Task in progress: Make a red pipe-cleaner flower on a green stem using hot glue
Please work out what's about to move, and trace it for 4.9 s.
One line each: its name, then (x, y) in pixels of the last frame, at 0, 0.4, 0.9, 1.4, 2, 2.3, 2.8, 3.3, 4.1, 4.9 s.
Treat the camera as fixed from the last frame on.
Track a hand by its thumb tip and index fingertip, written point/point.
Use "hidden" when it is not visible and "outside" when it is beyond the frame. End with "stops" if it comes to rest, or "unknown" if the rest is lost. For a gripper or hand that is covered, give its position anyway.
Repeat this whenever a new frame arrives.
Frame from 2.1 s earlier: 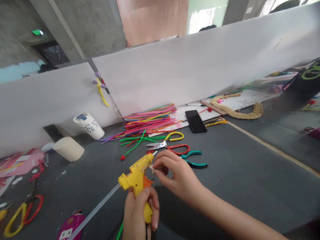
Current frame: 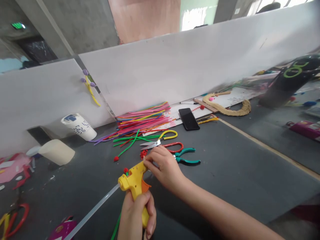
yellow hot glue gun: (134, 180) (129, 179) (134, 180) (124, 184) (125, 187) (124, 182) (125, 179) (125, 182) (128, 185) (133, 177)
crumpled tissue wad: (146, 162) (142, 170) (146, 154) (155, 140) (142, 164) (156, 150) (145, 186) (148, 162) (143, 160) (146, 155)
left hand: (151, 190)/(149, 210) (145, 185)/(146, 197) (149, 190)/(149, 206) (137, 192)/(135, 202) (139, 188)/(136, 202) (136, 191)/(137, 201) (134, 191)/(134, 202) (140, 187)/(140, 200) (147, 180)/(148, 204) (135, 190)/(133, 201)
right hand: (147, 157)/(148, 163) (147, 170)/(145, 172) (146, 155)/(146, 159) (154, 143)/(152, 142) (148, 163)/(144, 168) (158, 148)/(159, 148) (150, 185)/(146, 183) (149, 164)/(153, 162) (140, 160)/(143, 163) (145, 155)/(145, 153)

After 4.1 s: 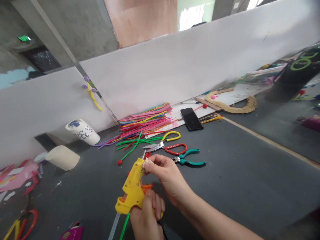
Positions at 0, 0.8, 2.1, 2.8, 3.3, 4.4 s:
yellow hot glue gun: (132, 190) (136, 182) (140, 186) (128, 184) (128, 181) (132, 179)
crumpled tissue wad: (146, 165) (149, 159) (142, 163) (147, 155) hidden (148, 158)
left hand: (151, 185)/(153, 210) (138, 197)/(137, 207) (143, 200)/(144, 206) (146, 189)/(146, 213) (138, 195)/(132, 213) (137, 197)/(134, 205)
right hand: (142, 164)/(146, 167) (148, 159)/(148, 157) (145, 163)/(141, 168) (154, 166)/(143, 160) (156, 165)/(149, 172) (147, 158)/(155, 151)

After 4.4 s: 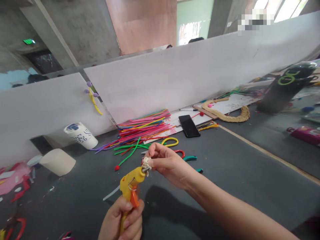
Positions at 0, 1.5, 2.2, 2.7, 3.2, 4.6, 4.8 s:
yellow hot glue gun: (130, 185) (136, 194) (119, 186) (118, 183) (117, 186) (122, 192) (123, 192)
crumpled tissue wad: (146, 164) (137, 173) (147, 179) (141, 160) (161, 179) (148, 204) (148, 203)
left hand: (134, 203)/(131, 212) (134, 218)/(144, 205) (123, 209)/(122, 206) (123, 200)/(128, 191) (134, 192)/(131, 204) (145, 196)/(140, 197) (144, 197)/(139, 199)
right hand: (146, 164)/(154, 157) (138, 180)/(138, 171) (152, 180)/(151, 177) (142, 161)/(142, 159) (160, 176)/(161, 172) (148, 200)/(151, 200) (150, 198)/(148, 202)

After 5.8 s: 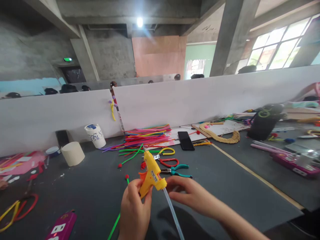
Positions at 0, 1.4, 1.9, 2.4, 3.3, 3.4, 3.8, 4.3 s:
yellow hot glue gun: (153, 175) (166, 162) (160, 161) (159, 163) (162, 164) (164, 166) (160, 165) (160, 166)
red pipe-cleaner flower on green stem: (117, 220) (141, 183) (145, 181) (145, 181) (145, 182) (142, 181) (146, 185) (147, 184)
left hand: (146, 187)/(140, 183) (143, 172)/(140, 178) (148, 173)/(145, 181) (148, 174)/(146, 179) (148, 173)/(146, 178) (145, 172)/(144, 178) (148, 178)/(149, 184) (149, 176)/(150, 182)
right hand: (171, 202)/(164, 193) (159, 167)/(157, 168) (149, 168)/(149, 168) (150, 170)/(149, 169) (153, 168)/(152, 169) (153, 171)/(153, 170) (150, 172)/(150, 172) (150, 172)/(149, 173)

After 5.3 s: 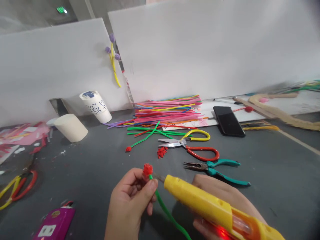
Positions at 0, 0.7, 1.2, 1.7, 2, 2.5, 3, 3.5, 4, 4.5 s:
yellow hot glue gun: hidden (221, 163) (250, 123) (240, 118) (233, 119) (226, 125) (214, 132) (216, 131) (221, 132) (214, 129)
red pipe-cleaner flower on green stem: (159, 197) (186, 213) (180, 154) (191, 162) (187, 162) (190, 168) (203, 168) (213, 171) (200, 166) (191, 178)
left hand: (160, 177)/(151, 184) (194, 199)/(191, 209) (182, 152)/(191, 153) (204, 150)/(190, 156) (198, 142)/(184, 156) (196, 146)/(186, 158) (178, 144)/(178, 144) (151, 137)/(153, 140) (194, 144)/(193, 149) (201, 157)/(201, 173)

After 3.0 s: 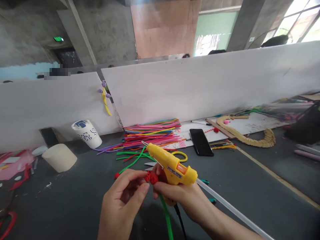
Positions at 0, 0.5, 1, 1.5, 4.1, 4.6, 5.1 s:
yellow hot glue gun: (173, 168) (169, 170) (173, 169) (169, 168) (175, 200) (169, 183) (165, 171)
red pipe-cleaner flower on green stem: (162, 199) (166, 202) (161, 197) (155, 207) (129, 198) (130, 198) (119, 195)
left hand: (147, 181)/(148, 180) (131, 174)/(133, 175) (157, 181)/(159, 182) (164, 189)/(166, 201) (131, 179)/(131, 176) (132, 176)/(131, 174) (120, 171)/(117, 174)
right hand: (154, 187)/(155, 186) (152, 191)/(154, 182) (155, 183)/(158, 174) (155, 186)/(157, 181) (168, 195)/(172, 214) unknown

